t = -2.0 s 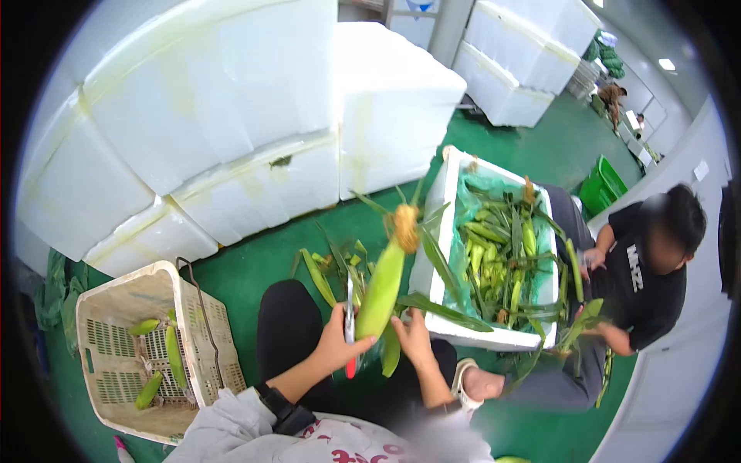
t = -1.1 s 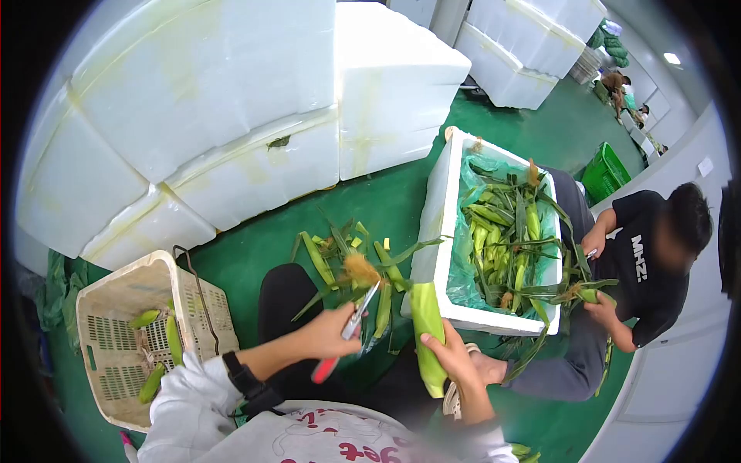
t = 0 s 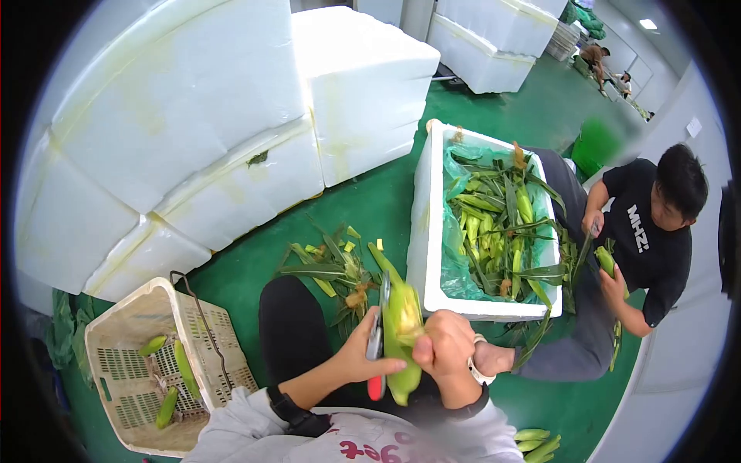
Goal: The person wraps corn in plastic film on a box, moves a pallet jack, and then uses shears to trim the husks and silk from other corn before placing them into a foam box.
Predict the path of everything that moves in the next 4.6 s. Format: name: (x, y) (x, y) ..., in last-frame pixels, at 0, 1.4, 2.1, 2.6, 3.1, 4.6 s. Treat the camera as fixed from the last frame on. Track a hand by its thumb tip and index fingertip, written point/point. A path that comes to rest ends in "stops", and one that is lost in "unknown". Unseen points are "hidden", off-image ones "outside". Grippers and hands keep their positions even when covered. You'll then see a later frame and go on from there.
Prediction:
red-handled pruning shears: (376, 338) (352, 329) (430, 286) (421, 281) (417, 280) (352, 345)
green ear of corn: hidden hidden hidden hidden (498, 222) (453, 302)
left hand: (400, 359)/(392, 308) (371, 341)/(363, 311) (442, 294)/(423, 267) (439, 294)/(417, 276) (433, 291)/(413, 274) (369, 350)/(371, 333)
right hand: (398, 341)/(423, 340) (526, 380)/(537, 374) (427, 331)/(429, 321) (450, 265)/(454, 265) (472, 240)/(481, 215) (465, 287)/(483, 285)

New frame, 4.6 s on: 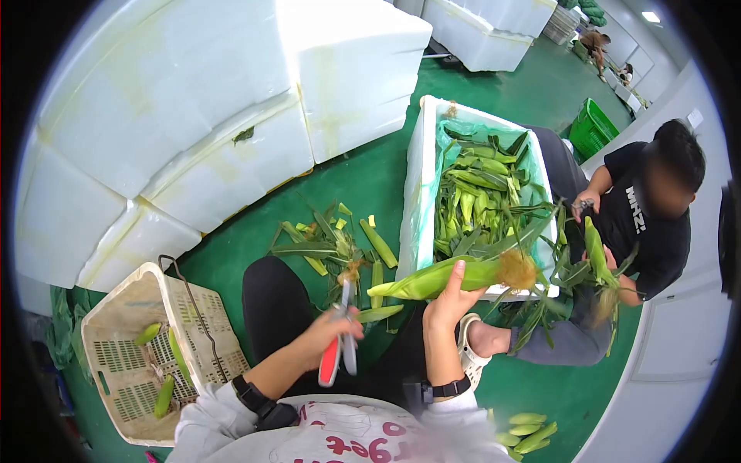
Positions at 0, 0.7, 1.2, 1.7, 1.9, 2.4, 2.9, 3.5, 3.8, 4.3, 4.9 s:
red-handled pruning shears: (340, 324) (361, 312) (352, 300) (351, 324) (329, 311) (368, 330) (378, 330) (368, 336) (360, 328) (371, 331) (407, 317)
green ear of corn: (446, 279) (415, 292) (421, 301) (422, 313) (411, 302) (403, 339) (402, 324) (395, 335) (391, 331) (403, 332) (490, 433)
left hand: (358, 329)/(360, 312) (370, 328)/(373, 300) (363, 318)/(354, 283) (361, 337)/(364, 316) (343, 322)/(342, 302) (378, 346)/(387, 317) (399, 352)/(389, 312) (389, 338)/(397, 313) (374, 346)/(394, 309) (395, 357)/(402, 304) (420, 338)/(425, 302)
right hand: (458, 263)/(478, 261) (431, 272)/(432, 258) (435, 281)/(417, 272) (399, 318)/(406, 292) (403, 315)/(414, 292) (408, 304)/(400, 311) (421, 296)/(420, 295) (405, 299)/(422, 301) (389, 360)/(400, 346) (435, 305)/(450, 267) (483, 419)/(484, 423)

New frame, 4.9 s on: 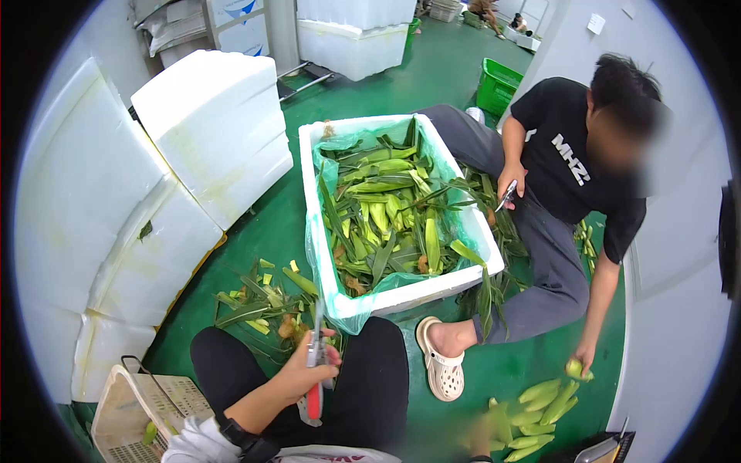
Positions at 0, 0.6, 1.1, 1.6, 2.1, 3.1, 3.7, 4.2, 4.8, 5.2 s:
red-handled pruning shears: (315, 357) (220, 304) (187, 278) (274, 340) (282, 345) (249, 376) (272, 358) (266, 368) (250, 374) (263, 382)
green ear of corn: hidden hidden hidden (401, 269) (362, 279) (343, 338) (343, 356) (331, 346) (308, 353) (314, 366)
left hand: (334, 373)/(330, 335) (212, 309)/(228, 289) (185, 288)/(209, 282) (304, 363)/(287, 321) (297, 367)/(270, 342) (259, 389)/(261, 367) (282, 366)/(277, 339) (292, 390)/(263, 351) (273, 387)/(253, 336) (290, 403)/(272, 355)
right hand: (484, 413)/(488, 416) (384, 224)/(374, 211) (356, 201)/(355, 195) (437, 181)/(408, 183) (309, 315)/(310, 296) (309, 381)/(302, 336) (291, 362)/(297, 341) (268, 363)/(284, 336) (249, 389)/(263, 382) (265, 341)/(277, 333)

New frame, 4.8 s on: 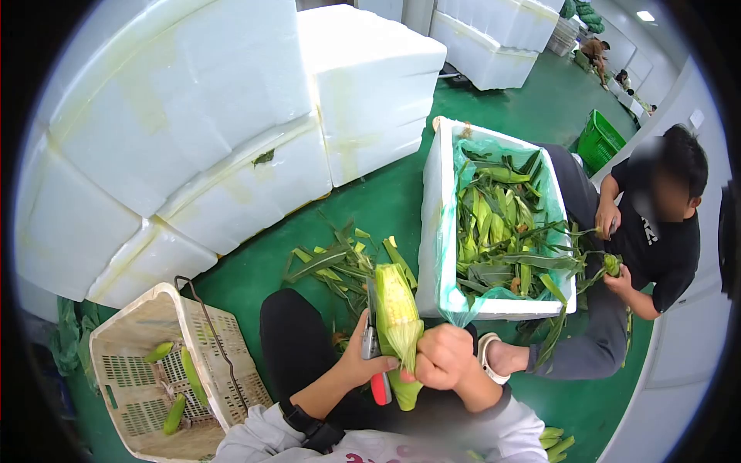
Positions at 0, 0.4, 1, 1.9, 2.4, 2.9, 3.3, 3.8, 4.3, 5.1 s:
red-handled pruning shears: (372, 344) (386, 354) (468, 368) (369, 251) (457, 276) (412, 319) (392, 327) (395, 329) (402, 326) (403, 335)
green ear of corn: (399, 333) (404, 348) (500, 417) stops
green ear of corn: hidden hidden hidden hidden (548, 240) (458, 285) (503, 305) (505, 307) (448, 303) (451, 312)
left hand: (399, 362)/(385, 306) (409, 380)/(402, 329) (486, 385)/(476, 358) (394, 271)/(375, 250) (473, 310)/(463, 256) (422, 353)/(411, 315) (407, 343)/(403, 317) (409, 350)/(406, 321) (418, 359)/(403, 327) (418, 367)/(407, 335)
right hand: (400, 361)/(424, 357) (441, 318)/(455, 313) (539, 412)/(548, 411) (460, 264)/(461, 254) (623, 222)/(606, 220) (436, 308)/(445, 291) (511, 310)/(490, 291) (510, 312)/(498, 300) (460, 297)/(451, 291) (465, 306)/(454, 300)

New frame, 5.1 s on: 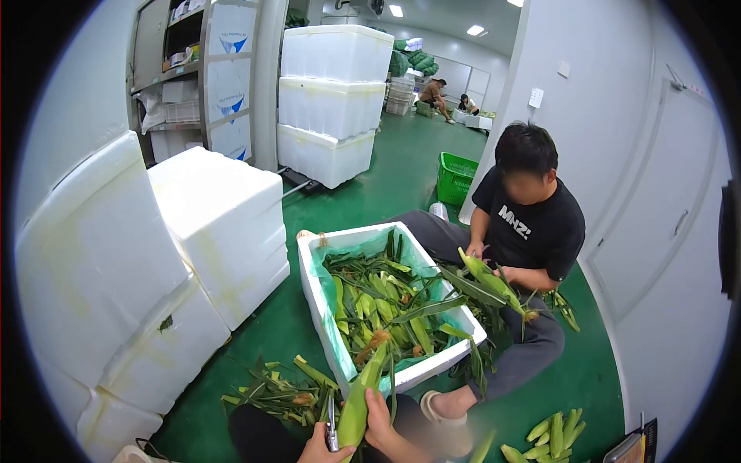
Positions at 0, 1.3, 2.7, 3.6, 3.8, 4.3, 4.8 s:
red-handled pruning shears: (331, 432) (277, 397) (311, 422) (305, 436) (308, 435) (327, 449) (319, 432)
green ear of corn: (360, 399) (342, 374) (326, 385) (339, 398) (349, 412) (364, 419) (344, 420)
left hand: (356, 449)/(336, 430) (299, 402)/(284, 382) (333, 437)/(310, 411) (322, 452)/(303, 414) (320, 449)/(312, 414) (338, 456)/(331, 429) (343, 440)/(316, 410)
right hand: (369, 390)/(359, 389) (336, 385)/(342, 369) (348, 396)/(339, 390) (354, 420)/(354, 386) (367, 427)/(359, 395) (364, 416)/(358, 404) (349, 438)/(347, 408)

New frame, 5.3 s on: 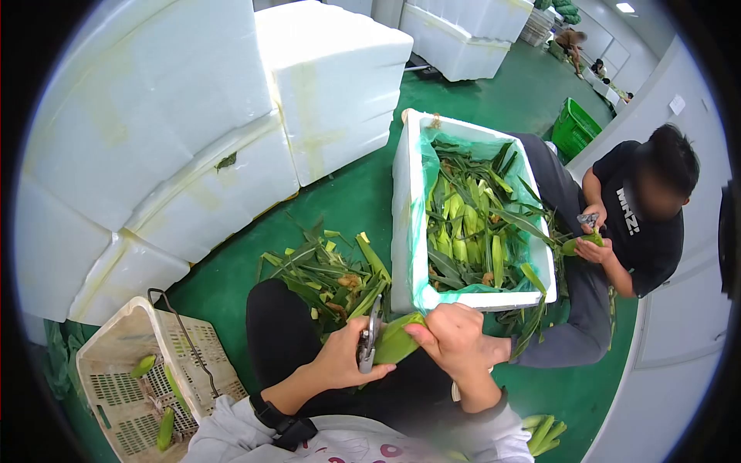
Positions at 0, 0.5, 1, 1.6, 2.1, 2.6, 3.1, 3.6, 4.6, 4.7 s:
red-handled pruning shears: (368, 343) (358, 350) (438, 352) (359, 291) (316, 284) (319, 270) (332, 268) (382, 290) (365, 333) hidden
green ear of corn: (397, 339) (394, 355) (463, 349) hidden hidden hidden hidden hidden hidden hidden
green ear of corn: hidden hidden hidden hidden hidden hidden (428, 228) (458, 265) (428, 276) (444, 287)
left hand: (390, 373)/(377, 326) (380, 385)/(383, 312) (452, 379)/(452, 331) (378, 305)/(367, 263) (330, 300)/(330, 275) (337, 288)/(346, 276) (349, 289)/(351, 262) (397, 273)/(408, 276) (393, 344)/(391, 313) (415, 355)/(412, 316)
right hand: (401, 331)/(436, 332) (406, 365)/(421, 365) (463, 383)/(457, 348) (506, 413)/(512, 409) (416, 252)/(422, 249) (428, 253)/(436, 246) (425, 240)/(430, 246) (482, 269)/(478, 230) (443, 326)/(457, 303) (450, 326)/(454, 306)

